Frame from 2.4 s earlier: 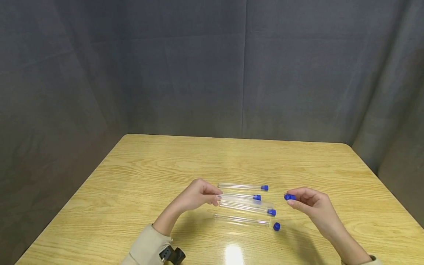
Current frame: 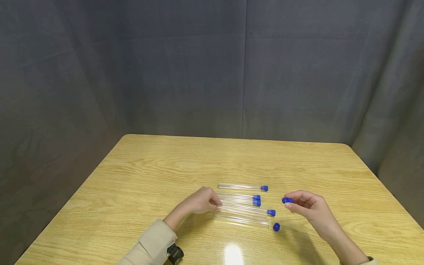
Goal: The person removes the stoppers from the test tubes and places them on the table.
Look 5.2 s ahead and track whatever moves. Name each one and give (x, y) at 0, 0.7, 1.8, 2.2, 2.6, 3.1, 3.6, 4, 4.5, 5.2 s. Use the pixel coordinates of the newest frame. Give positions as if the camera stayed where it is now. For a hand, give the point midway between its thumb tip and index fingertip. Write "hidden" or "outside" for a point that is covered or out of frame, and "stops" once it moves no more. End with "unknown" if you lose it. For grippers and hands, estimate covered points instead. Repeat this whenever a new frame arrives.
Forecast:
blue stopper: (288, 200) (287, 201) (286, 202) (285, 204) (284, 205) (280, 205) (276, 208) (275, 212) (274, 215) (275, 217)
right hand: (282, 197) (281, 198) (281, 198) (280, 199) (279, 201) (276, 201) (271, 203) (270, 207) (270, 210) (271, 213)

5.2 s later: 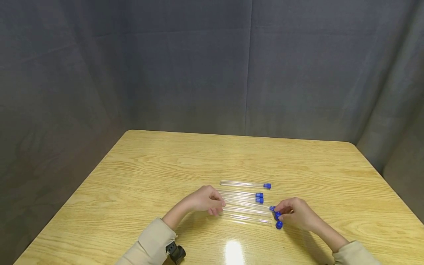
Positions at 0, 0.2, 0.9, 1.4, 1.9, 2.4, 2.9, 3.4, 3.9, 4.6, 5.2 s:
left hand: (225, 202) (225, 202) (225, 198) (226, 191) (226, 186) (226, 189) (227, 191) (226, 194) (226, 196) (226, 197) (227, 201)
right hand: (274, 211) (274, 212) (274, 207) (275, 199) (274, 198) (273, 199) (274, 200) stops

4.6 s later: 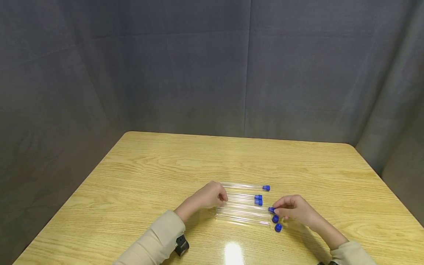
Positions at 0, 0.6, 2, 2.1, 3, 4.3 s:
clear test tube: (245, 208) (246, 210) (246, 210) (247, 209) (251, 200) (255, 200)
blue stopper: (272, 210) (272, 213) (273, 213) (273, 212) (277, 203) (284, 202)
right hand: (272, 205) (272, 206) (272, 205) (272, 205) (278, 196) (283, 194)

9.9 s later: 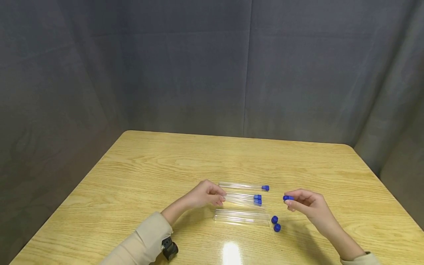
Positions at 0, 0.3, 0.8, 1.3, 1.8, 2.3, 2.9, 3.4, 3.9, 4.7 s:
clear test tube: (244, 201) (243, 202) (242, 204) (241, 206) (242, 209) stops
blue stopper: (288, 198) (287, 198) (286, 199) (286, 200) (286, 200) (286, 201) (284, 202) (282, 203) (277, 204) (274, 209)
left hand: (225, 193) (224, 194) (225, 197) (225, 199) (225, 203) (223, 204) (223, 204) (223, 204) (222, 203) (221, 199)
right hand: (283, 196) (282, 196) (281, 197) (280, 197) (281, 198) (280, 198) (279, 199) (276, 200) (273, 197) (270, 205)

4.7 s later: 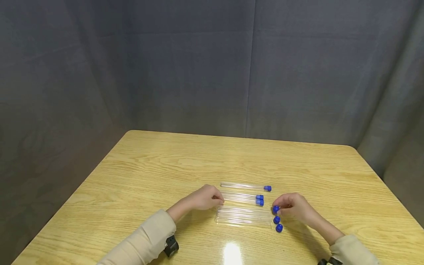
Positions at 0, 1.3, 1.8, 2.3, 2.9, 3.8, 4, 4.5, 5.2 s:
left hand: (223, 199) (222, 198) (220, 188) (216, 186) (215, 188) (218, 197) (218, 198) (218, 202) (219, 198)

